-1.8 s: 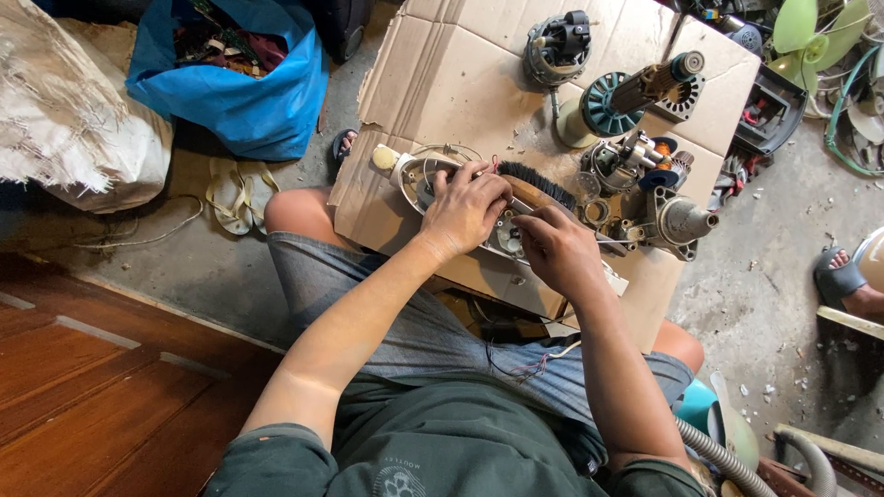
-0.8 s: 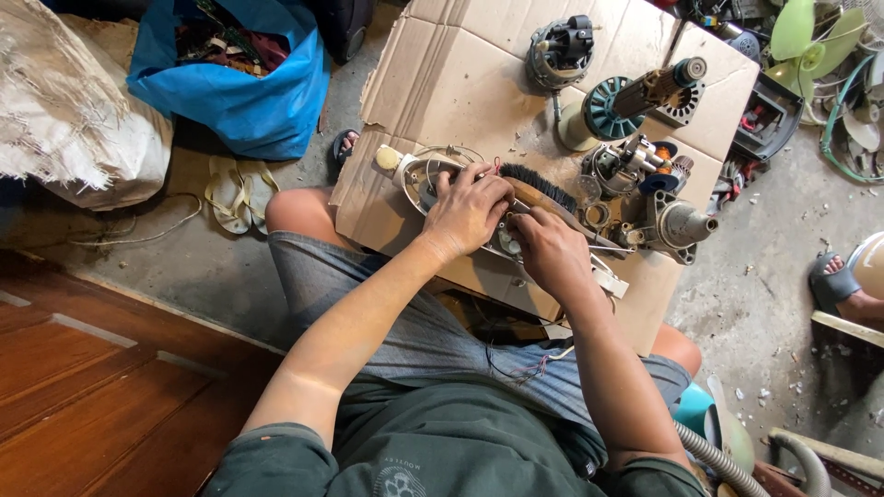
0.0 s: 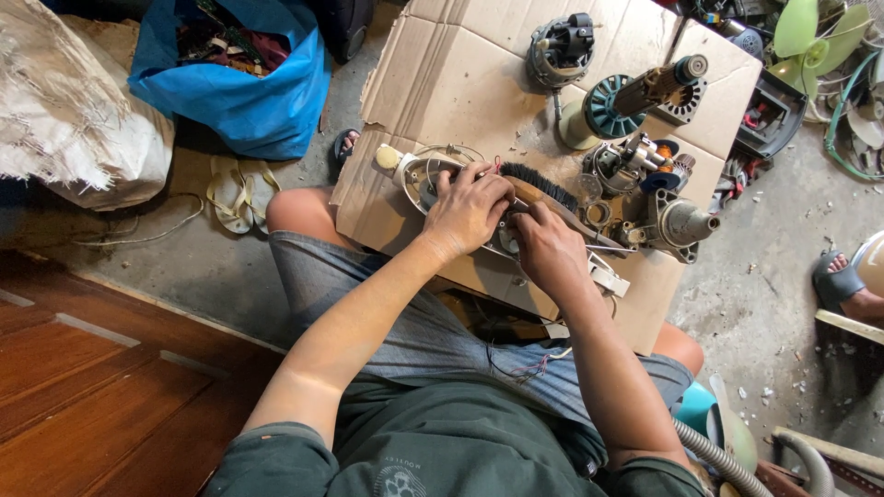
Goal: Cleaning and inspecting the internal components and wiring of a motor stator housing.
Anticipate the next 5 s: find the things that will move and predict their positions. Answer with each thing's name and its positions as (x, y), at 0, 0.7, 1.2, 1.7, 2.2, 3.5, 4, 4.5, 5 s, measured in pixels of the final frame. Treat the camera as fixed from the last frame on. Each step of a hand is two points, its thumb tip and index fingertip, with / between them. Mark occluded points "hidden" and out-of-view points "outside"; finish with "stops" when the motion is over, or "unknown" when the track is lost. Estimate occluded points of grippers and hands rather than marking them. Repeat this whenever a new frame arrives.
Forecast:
thin metal screwdriver: (608, 248) (609, 242) (589, 260) (610, 251) hidden (616, 229) stops
right hand: (514, 232)/(517, 226) (511, 231)/(518, 228) (513, 234)/(522, 232) (524, 223)/(522, 220) (537, 228)/(541, 223) (522, 219)/(523, 216) stops

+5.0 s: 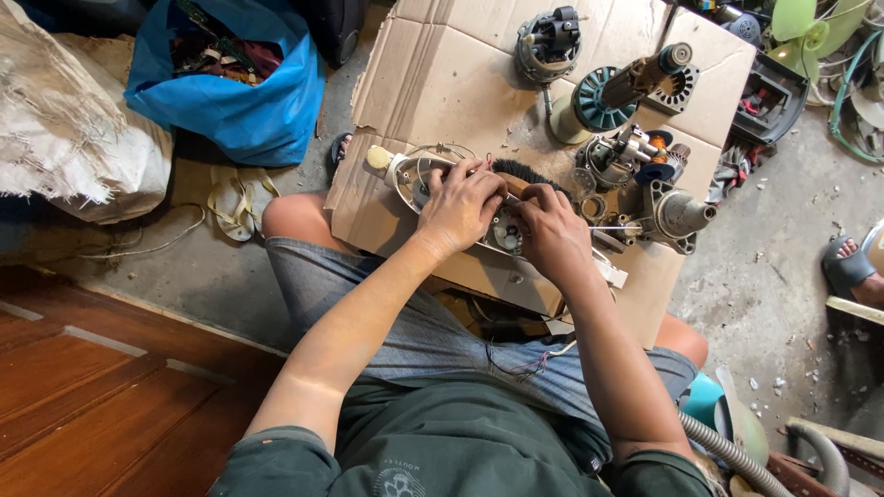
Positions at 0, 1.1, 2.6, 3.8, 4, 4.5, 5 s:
thin metal screwdriver: (613, 228) (617, 246) hidden (607, 226) (628, 205) (613, 217) (599, 230)
left hand: (497, 200)/(501, 192) (495, 229)/(500, 190) (495, 232)/(501, 192) (477, 216)/(497, 190) stops
right hand: (518, 222)/(519, 215) (536, 234)/(535, 223) (545, 216)/(543, 208) (508, 230)/(511, 221) (531, 185)/(536, 173) (534, 213)/(524, 202) (498, 238)/(502, 234)

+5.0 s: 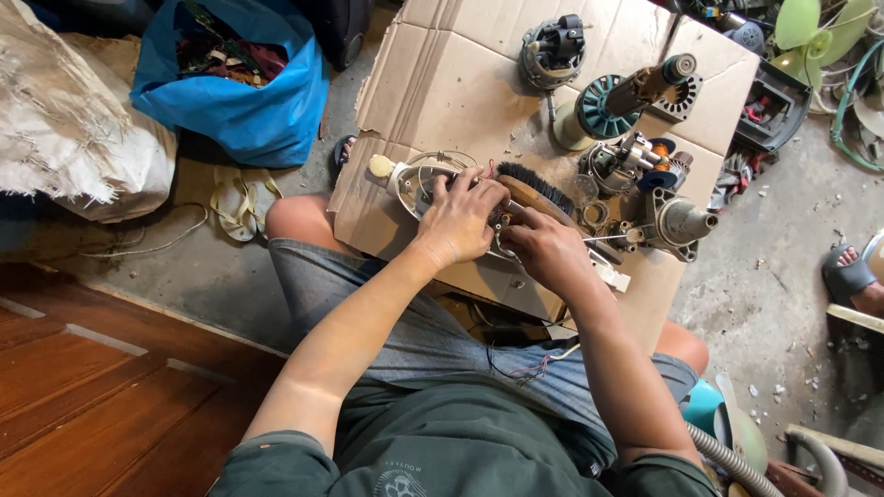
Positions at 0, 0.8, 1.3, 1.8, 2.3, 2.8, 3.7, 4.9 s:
left hand: (481, 228)/(501, 195) (481, 227)/(501, 195) (481, 227)/(500, 195) (480, 228)/(500, 195) (480, 228)/(499, 195) (481, 226)/(501, 193) (485, 228)/(503, 191) (523, 234)/(524, 204)
right hand: (504, 245)/(507, 241) (520, 240)/(520, 237) (513, 248)/(522, 240) (510, 251)/(522, 241) (506, 251)/(521, 241) (505, 247)/(519, 240) (583, 213)/(580, 207) (575, 224)/(575, 215)

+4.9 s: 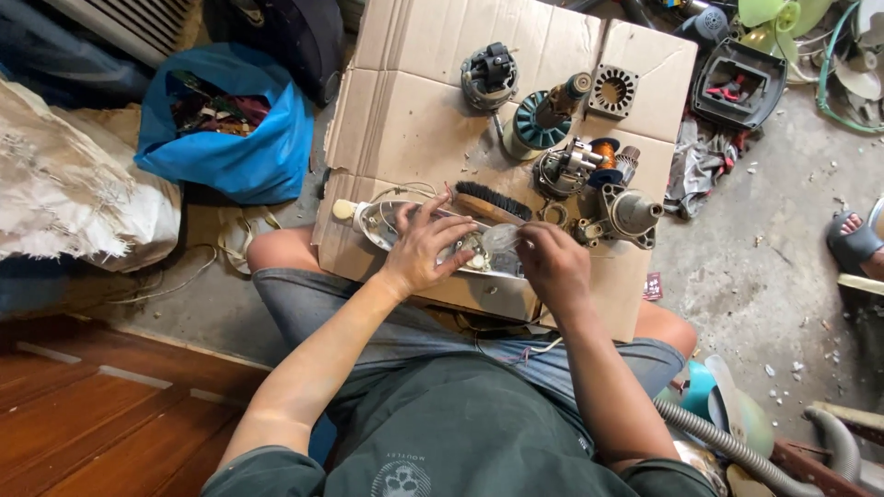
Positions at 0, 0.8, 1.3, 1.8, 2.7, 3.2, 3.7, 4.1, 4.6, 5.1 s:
clear round plastic cover: (503, 244) (476, 256) stops
left hand: (475, 255)/(476, 226) (475, 283)/(477, 232) (474, 276)/(479, 227) (468, 268)/(478, 221) (462, 256)/(463, 242) (467, 254)/(465, 243) (466, 250)/(465, 241) stops
right hand: (522, 241)/(518, 234) (477, 283)/(483, 237) (490, 280)/(484, 234) (490, 283)/(493, 240) (469, 275)/(498, 240) (474, 282)/(482, 237) (494, 260)/(481, 232) (480, 274)/(483, 235) (455, 271)/(483, 236) (466, 268)/(489, 237)

